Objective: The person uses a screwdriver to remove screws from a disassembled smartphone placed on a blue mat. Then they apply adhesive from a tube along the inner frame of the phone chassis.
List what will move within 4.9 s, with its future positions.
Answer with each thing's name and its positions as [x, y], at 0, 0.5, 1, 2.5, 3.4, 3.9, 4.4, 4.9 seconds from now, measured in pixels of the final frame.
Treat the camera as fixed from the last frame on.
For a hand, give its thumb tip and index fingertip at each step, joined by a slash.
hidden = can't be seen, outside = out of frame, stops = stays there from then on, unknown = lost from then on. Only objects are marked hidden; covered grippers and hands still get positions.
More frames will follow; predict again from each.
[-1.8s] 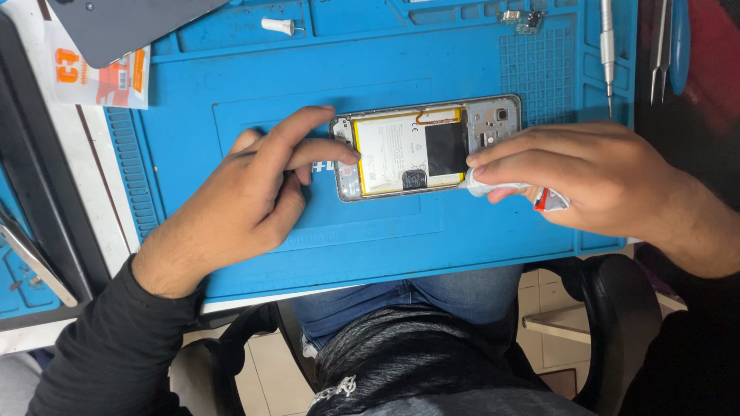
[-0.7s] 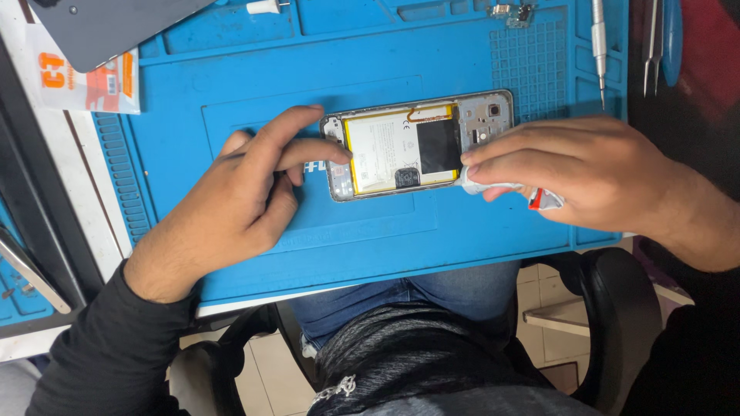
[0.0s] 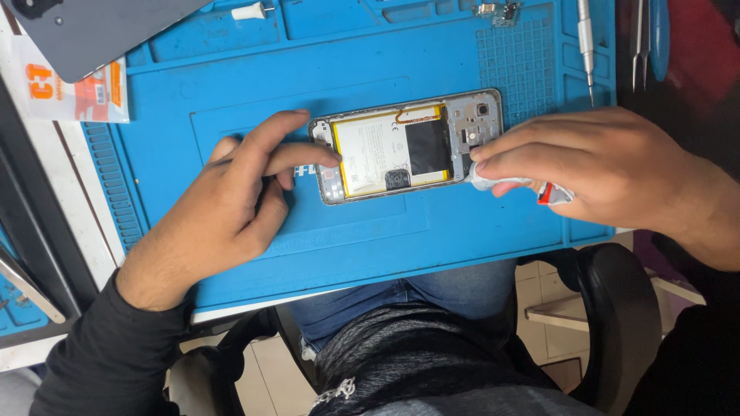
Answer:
opened smartphone chassis: [407, 147] [407, 147] [407, 147] [407, 147] [407, 147] [407, 147] [384, 111] [388, 143]
adhesive tube: [518, 181] [525, 181] [503, 184] [551, 177] [678, 19] [537, 98] [515, 162] [516, 196]
left hand: [274, 196]/[303, 116] [271, 197]/[300, 121] [271, 197]/[300, 121] [272, 197]/[298, 121] [539, 235]/[611, 182] [333, 174]/[287, 114] [295, 22]/outside [337, 38]/outside
right hand: [518, 180]/[490, 167] [521, 185]/[499, 167] [505, 178]/[477, 167] [561, 177]/[522, 160] [704, 1]/outside [559, 72]/[536, 61] [530, 151]/[513, 127] [511, 193]/[497, 170]

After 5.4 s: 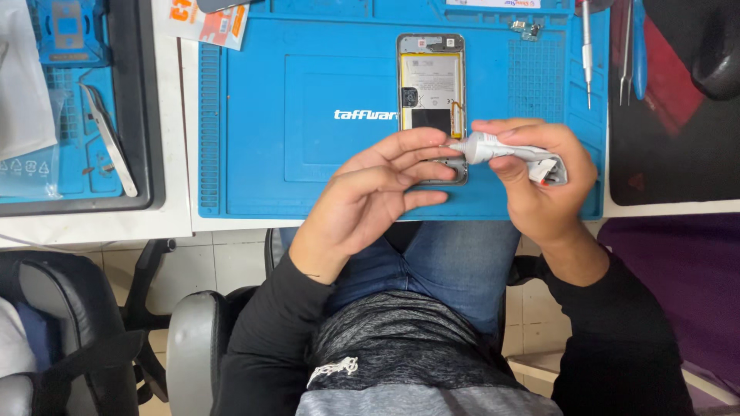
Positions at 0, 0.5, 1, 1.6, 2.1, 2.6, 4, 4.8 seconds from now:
adhesive tube: [511, 154] [472, 180] [530, 121] [472, 190] [466, 200] [464, 195] [468, 199] [486, 200]
left hand: [401, 180]/[443, 135] [393, 175]/[431, 142] [358, 90]/[395, 35] [362, 137]/[431, 94] [359, 139]/[424, 93] stops
right hand: [491, 159]/[507, 140] [455, 179]/[461, 178] [516, 125]/[512, 109] [459, 193]/[452, 181] [462, 202]/[447, 190] [467, 196]/[449, 184] [466, 203]/[450, 192] [477, 210]/[463, 191]

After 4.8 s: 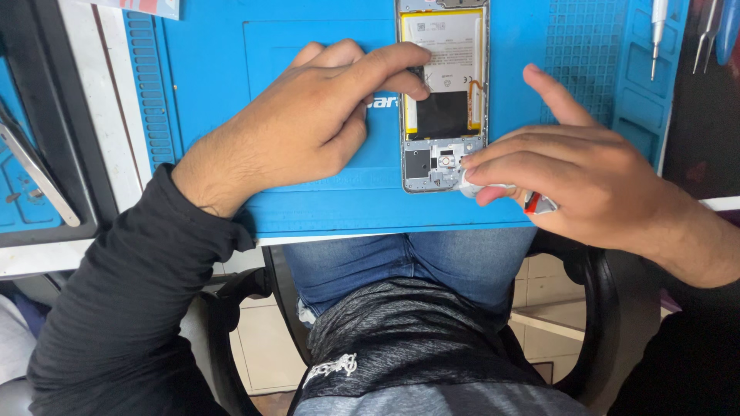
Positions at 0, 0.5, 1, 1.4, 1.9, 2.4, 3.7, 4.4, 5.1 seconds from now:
adhesive tube: [504, 188] [517, 188] [529, 189] [533, 186] [536, 185] [701, 129] [326, 148] [379, 11] [389, 46]
small white tube cap: hidden hidden hidden hidden hidden hidden outside outside [496, 0]
left hand: [351, 117]/[425, 60] [353, 117]/[426, 59] [353, 118]/[422, 61] [350, 119]/[419, 60] [349, 119]/[417, 60] [446, 180]/[531, 118] [351, 147]/[281, 42] [428, 62]/outside [441, 92]/outside
right hand: [492, 197]/[477, 179] [509, 193]/[491, 176] [524, 191]/[504, 179] [527, 190]/[508, 176] [539, 180]/[509, 171] [696, 124]/[696, 105] outside outside [502, 0]/outside

